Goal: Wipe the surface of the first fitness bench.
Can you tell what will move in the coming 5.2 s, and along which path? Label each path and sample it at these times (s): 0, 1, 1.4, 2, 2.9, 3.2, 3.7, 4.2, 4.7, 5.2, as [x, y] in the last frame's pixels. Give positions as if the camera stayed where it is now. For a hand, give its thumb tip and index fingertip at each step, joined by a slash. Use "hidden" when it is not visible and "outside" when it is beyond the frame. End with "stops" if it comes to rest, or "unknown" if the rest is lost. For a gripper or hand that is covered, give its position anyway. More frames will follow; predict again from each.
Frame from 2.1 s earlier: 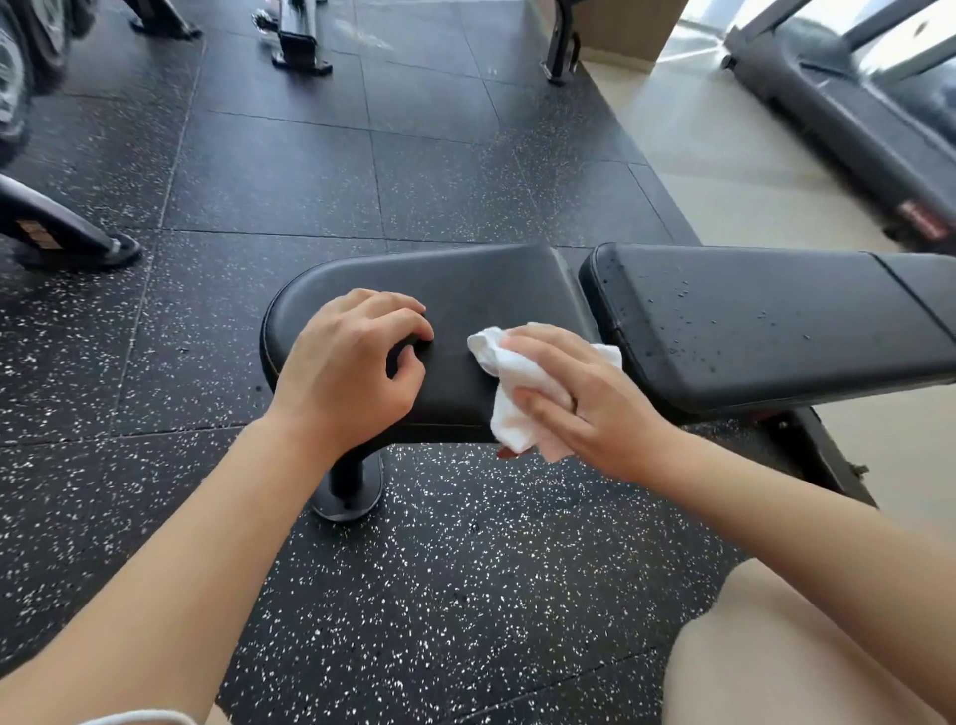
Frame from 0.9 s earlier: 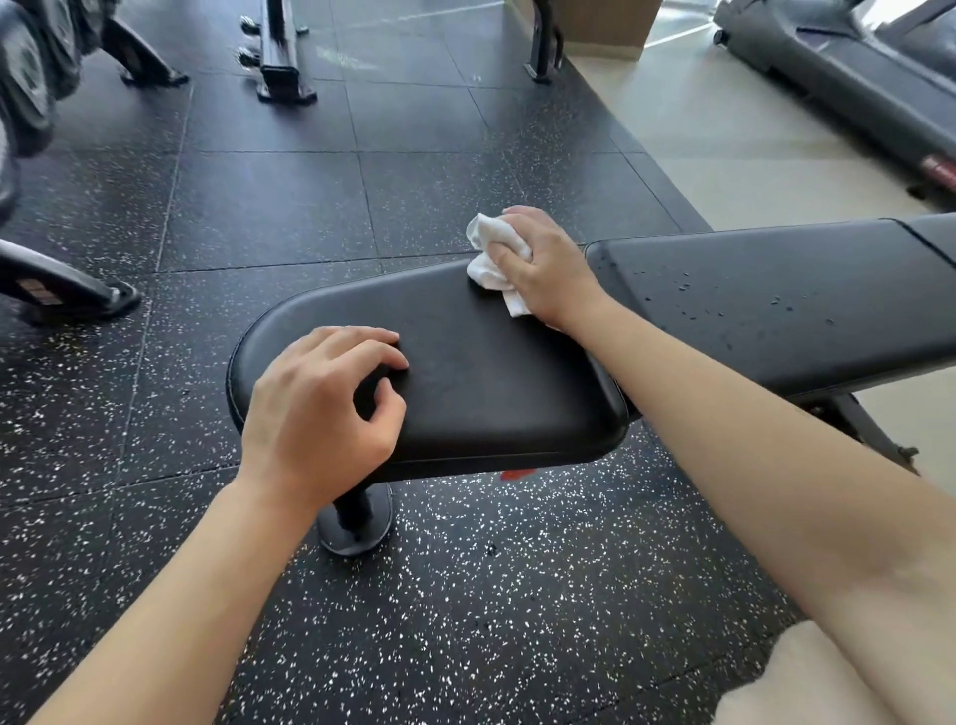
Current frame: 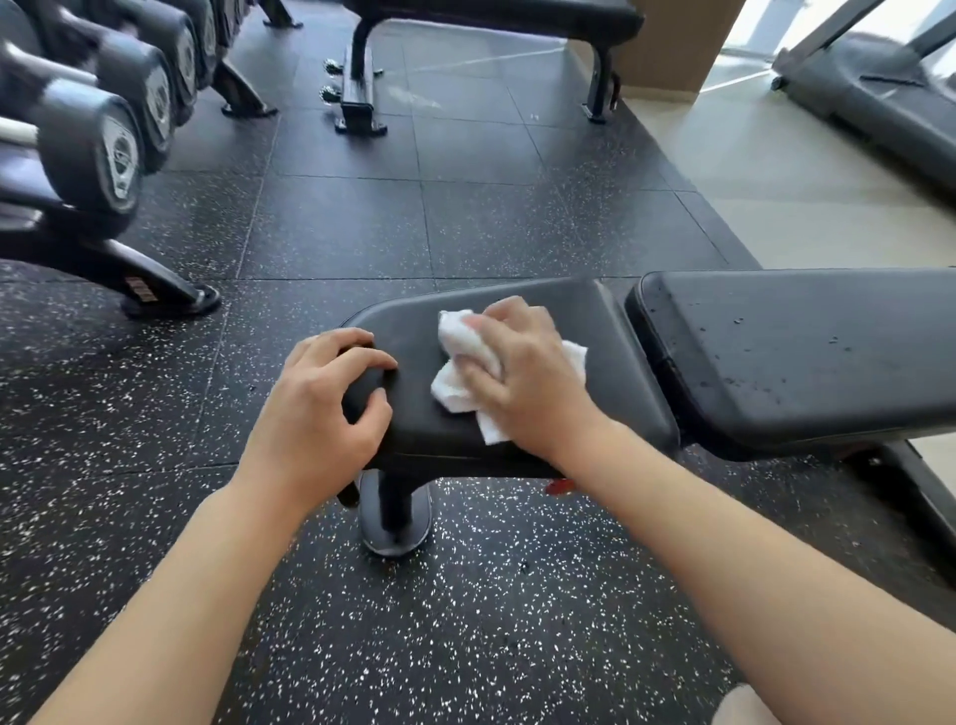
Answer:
white cleaning cloth: [475, 368] [486, 335] [541, 311] [553, 314] [581, 306] [542, 276] [417, 296] [577, 448] [559, 448] [565, 455]
left hand: [373, 401]/[388, 373] [396, 398]/[390, 356] [391, 401]/[388, 359] [391, 374]/[401, 344] [495, 341]/[501, 320] [490, 337]/[490, 328] [378, 354]/[383, 360] [429, 415]/[442, 385] [431, 407]/[448, 373] [393, 384]/[415, 365]
right hand: [466, 358]/[466, 332] [479, 324]/[487, 299] [534, 295]/[542, 277] [548, 300]/[551, 284] [581, 287]/[583, 278] [534, 261]/[549, 278] [407, 284]/[423, 295] [586, 469]/[566, 421] [581, 463]/[547, 415] [567, 477]/[539, 410]

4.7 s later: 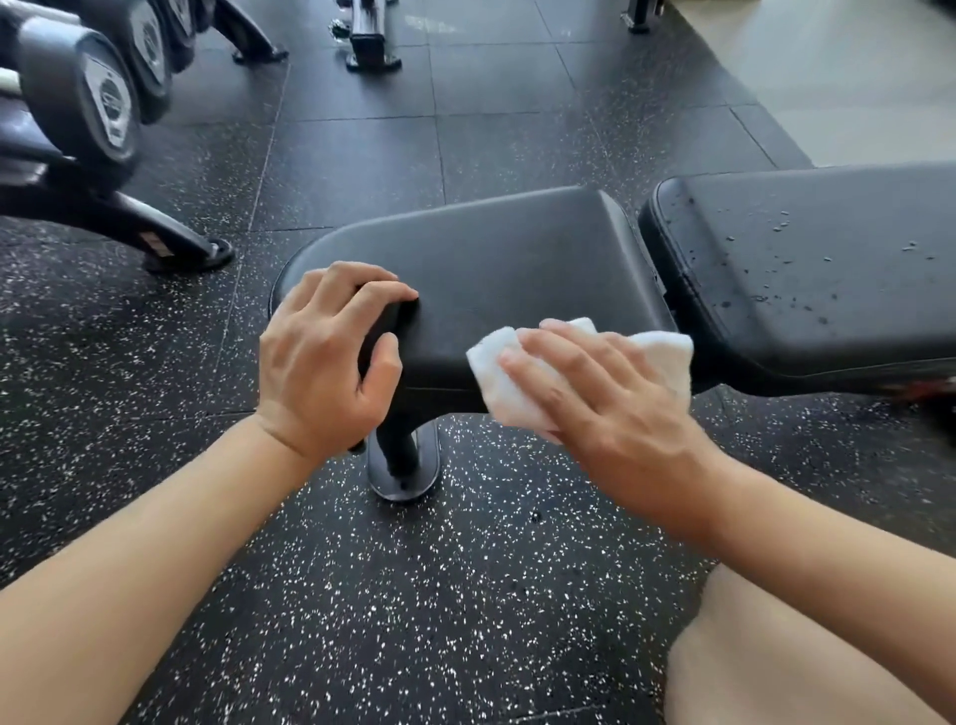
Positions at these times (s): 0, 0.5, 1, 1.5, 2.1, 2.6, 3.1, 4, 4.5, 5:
white cleaning cloth: [538, 380] [539, 385] [364, 378] [585, 379] [731, 316] [650, 216] [733, 326] [721, 288] [772, 200] [723, 223]
left hand: [386, 334]/[408, 296] [345, 309]/[374, 290] [282, 329]/[341, 304] [355, 326]/[418, 303] [595, 289]/[620, 271] [586, 291]/[614, 269] [586, 283]/[596, 251] [669, 174]/[686, 166] [687, 194]/[684, 177] [669, 202]/[655, 190]
right hand: [566, 397]/[521, 340] [540, 410]/[509, 334] [363, 415]/[339, 338] [580, 400]/[557, 335] [738, 342]/[737, 287] [645, 208]/[639, 200] [729, 330]/[710, 298] [717, 287]/[704, 257] [771, 187]/[763, 174] [731, 213]/[723, 187]

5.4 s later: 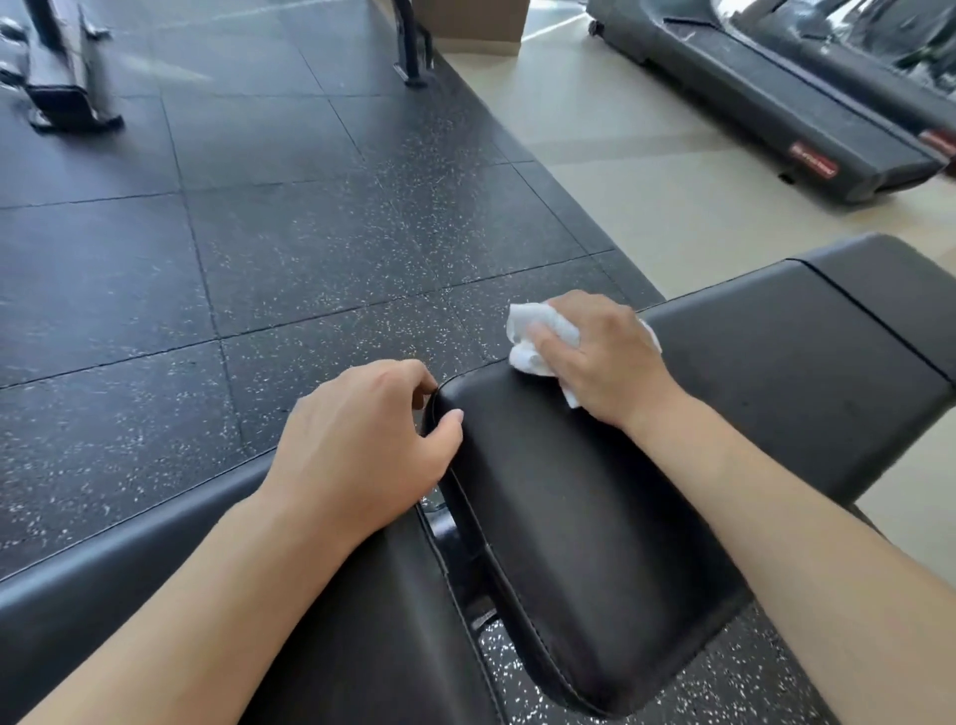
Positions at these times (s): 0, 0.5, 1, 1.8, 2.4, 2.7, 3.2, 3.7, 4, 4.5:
white cleaning cloth: [544, 341] [587, 330] [538, 349] [613, 307] [644, 317] [616, 487] [764, 414] [737, 430] [661, 378] [664, 647]
left hand: [461, 408]/[435, 396] [517, 507]/[522, 445] [536, 531]/[530, 461] [530, 493]/[535, 424] [530, 497]/[536, 454] [501, 482]/[531, 450] [601, 459]/[615, 440] [617, 437]/[636, 414] [587, 416]/[602, 392] [592, 436]/[619, 428]
right hand: [534, 324]/[539, 331] [577, 313]/[570, 320] [533, 329]/[522, 334] [607, 286]/[622, 313] [646, 301]/[636, 307] [611, 490]/[593, 443] [770, 404]/[755, 378] [745, 415]/[723, 387] [667, 364]/[650, 345] [664, 677]/[645, 592]

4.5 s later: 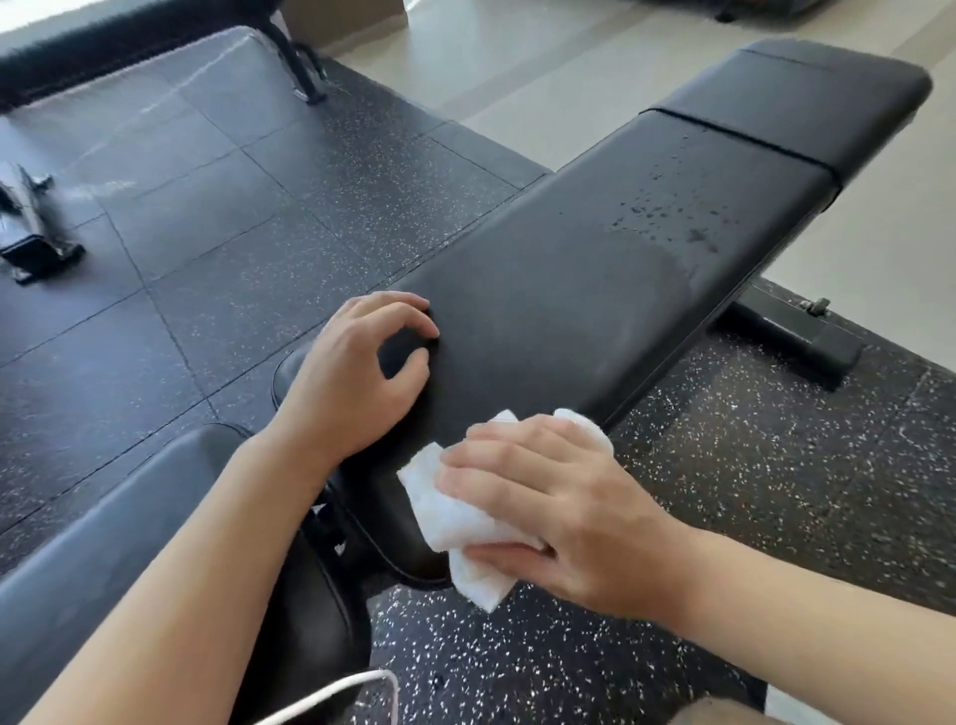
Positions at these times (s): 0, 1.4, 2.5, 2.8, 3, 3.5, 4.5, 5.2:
white cleaning cloth: [471, 511] [600, 402] [684, 327] [577, 407] [654, 317] [573, 382] [618, 321] [520, 188]
left hand: [414, 357]/[433, 341] [423, 353]/[438, 340] [495, 378]/[518, 352] [481, 365]/[513, 337] [483, 367]/[514, 340] [465, 354]/[495, 334] [470, 345]/[487, 322] [451, 333]/[458, 308]
right hand: [469, 536]/[448, 471] [619, 421]/[578, 374] [681, 352]/[664, 291] [568, 420]/[548, 364] [656, 308]/[648, 272] [557, 382]/[549, 338] [620, 309]/[604, 284] [513, 177]/[522, 189]

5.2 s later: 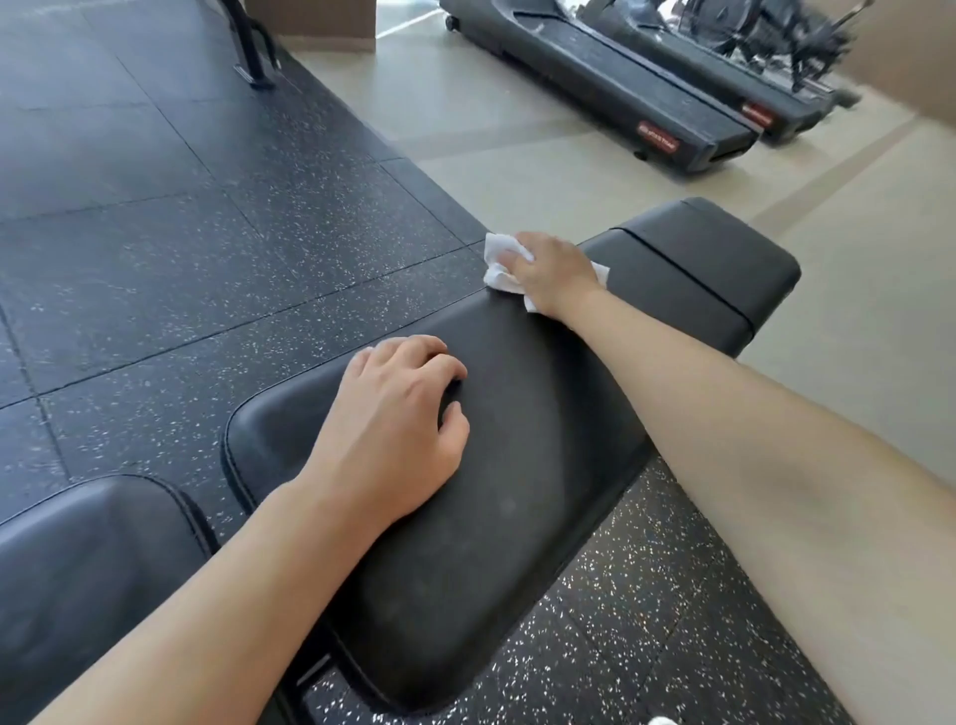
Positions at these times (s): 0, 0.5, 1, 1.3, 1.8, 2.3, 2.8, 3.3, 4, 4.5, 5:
white cleaning cloth: [517, 271] [544, 410] [493, 388] [580, 348] [475, 500] [473, 326] [586, 330] [616, 405] [678, 337] [643, 411] [667, 374]
left hand: [452, 410]/[459, 383] [423, 406]/[432, 388] [407, 381]/[389, 348] [408, 389]/[386, 347] [356, 364]/[385, 344] [391, 348]/[402, 340] [520, 342]/[537, 332] [548, 333]/[574, 341] [569, 352]/[580, 338] [558, 355]/[594, 341] [583, 365]/[616, 348]
right hand: [513, 259]/[518, 271] [543, 407]/[515, 369] [497, 397]/[461, 370] [585, 350]/[555, 329] [474, 508]/[421, 463] [467, 312]/[457, 322] [583, 329]/[562, 316] [612, 405]/[579, 363] [676, 326]/[659, 310] [643, 413]/[633, 369] [670, 372]/[668, 348]

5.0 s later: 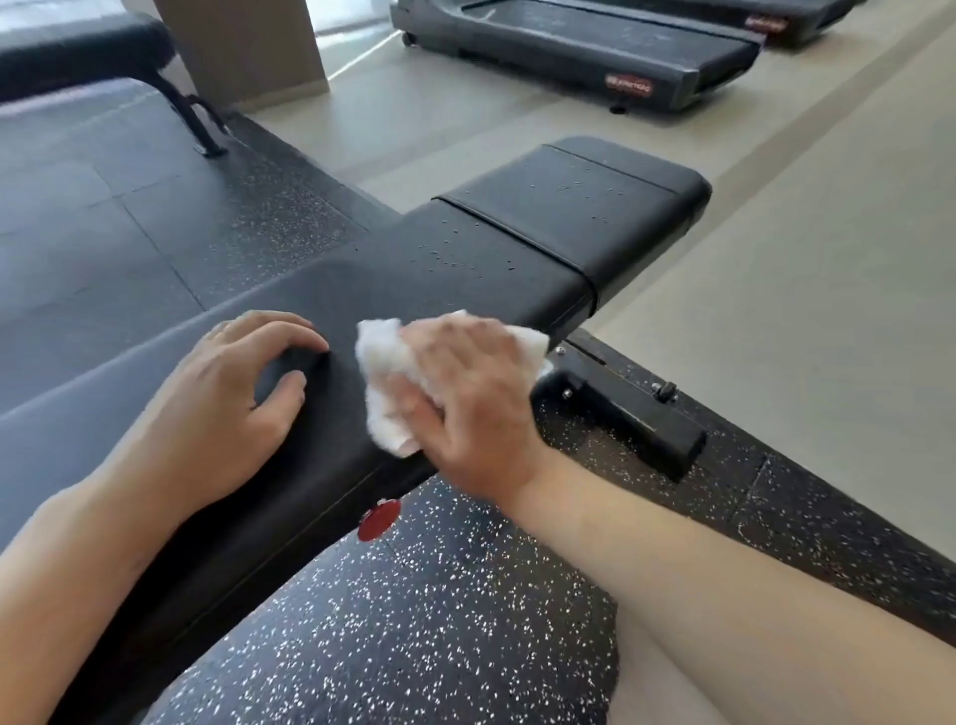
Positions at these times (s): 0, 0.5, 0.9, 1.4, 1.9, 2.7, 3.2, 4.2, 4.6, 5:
white cleaning cloth: [409, 374] [511, 302] [355, 438] [378, 408] [494, 316] [406, 316] [426, 331] [359, 230] [407, 296] [378, 212]
left hand: [296, 383]/[328, 355] [315, 401]/[338, 363] [286, 371]/[309, 352] [278, 366]/[306, 346] [286, 372]/[312, 351] [275, 326]/[292, 323] [264, 327]/[283, 325] [281, 324]/[308, 316] [328, 350]/[353, 352] [302, 330]/[321, 314]
right hand: [405, 372]/[411, 338] [528, 286]/[524, 276] [356, 436]/[347, 381] [381, 397]/[376, 358] [509, 296]/[499, 284] [392, 303]/[385, 276] [426, 327]/[397, 302] [352, 222]/[368, 235] [411, 294]/[396, 284] [376, 206]/[398, 216]

